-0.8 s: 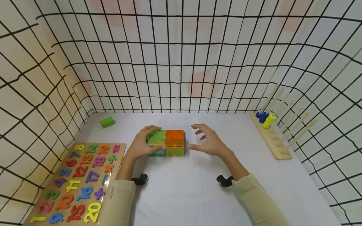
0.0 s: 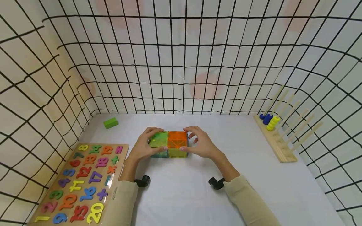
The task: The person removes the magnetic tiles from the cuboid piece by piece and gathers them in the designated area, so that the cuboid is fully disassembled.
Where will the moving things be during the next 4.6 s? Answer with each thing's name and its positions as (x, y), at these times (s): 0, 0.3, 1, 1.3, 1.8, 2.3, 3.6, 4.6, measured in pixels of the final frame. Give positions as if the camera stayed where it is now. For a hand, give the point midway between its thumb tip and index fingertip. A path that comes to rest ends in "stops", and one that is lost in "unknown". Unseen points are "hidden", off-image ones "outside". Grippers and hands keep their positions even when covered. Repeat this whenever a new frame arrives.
orange square magnetic tile: (177, 139) (177, 139) (177, 139) (177, 139) (178, 139) (179, 137) (202, 128) (202, 125)
right hand: (184, 139) (182, 139) (179, 139) (179, 139) (179, 139) (181, 138) (205, 128) (204, 126)

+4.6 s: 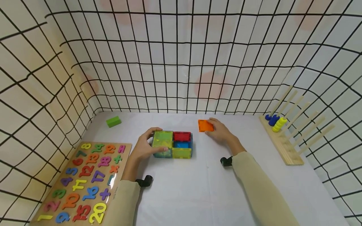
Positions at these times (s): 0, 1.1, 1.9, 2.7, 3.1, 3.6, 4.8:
right hand: (208, 126) (212, 132) (203, 144) (199, 145) stops

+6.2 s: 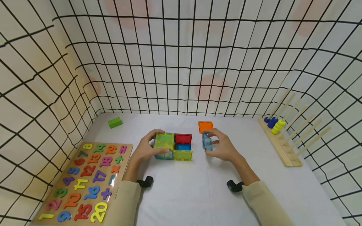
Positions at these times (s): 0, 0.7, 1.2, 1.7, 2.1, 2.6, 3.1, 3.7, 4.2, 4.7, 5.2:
light blue square magnetic tile: (207, 142) (225, 129) (224, 128) (224, 128) stops
right hand: (206, 141) (224, 129) (223, 128) (224, 128) (223, 127) (213, 136) (199, 144) (191, 148) (187, 150) stops

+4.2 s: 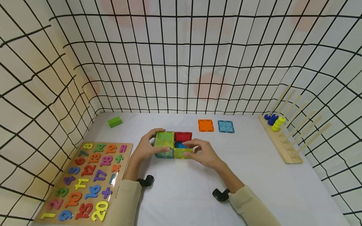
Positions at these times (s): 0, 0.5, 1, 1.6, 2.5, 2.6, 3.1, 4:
yellow square magnetic tile: (183, 153) (183, 153) (183, 153) (187, 151) (222, 135) (229, 133) (245, 127) (245, 128)
right hand: (186, 149) (183, 150) (183, 149) (188, 146) (227, 129) (234, 126) (251, 121) (254, 126)

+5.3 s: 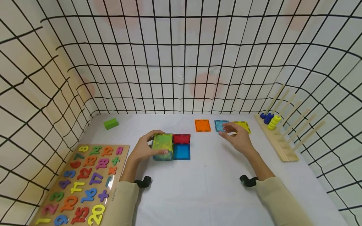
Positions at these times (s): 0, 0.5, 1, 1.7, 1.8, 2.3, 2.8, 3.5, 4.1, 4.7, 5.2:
red square magnetic tile: (182, 139) (183, 141) (183, 141) (183, 141) (183, 141) (183, 141) (184, 140) (198, 138) (206, 142) stops
right hand: (223, 128) (202, 136) (194, 137) (185, 138) (184, 138) (182, 138) (185, 135) (204, 131) (212, 135) (211, 139) (210, 138)

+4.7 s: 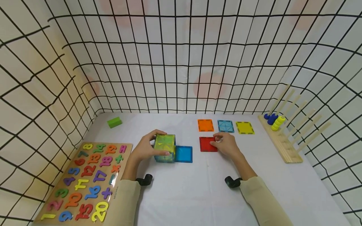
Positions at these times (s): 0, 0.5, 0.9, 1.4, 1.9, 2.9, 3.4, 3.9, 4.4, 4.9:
dark blue square magnetic tile: (184, 154) (184, 154) (184, 154) (184, 154) (183, 154) (183, 154) (183, 154) (184, 156) (190, 151) (208, 146)
right hand: (214, 139) (213, 138) (204, 142) (189, 148) (185, 150) (180, 154) (181, 155) (182, 155) (187, 150) (206, 147)

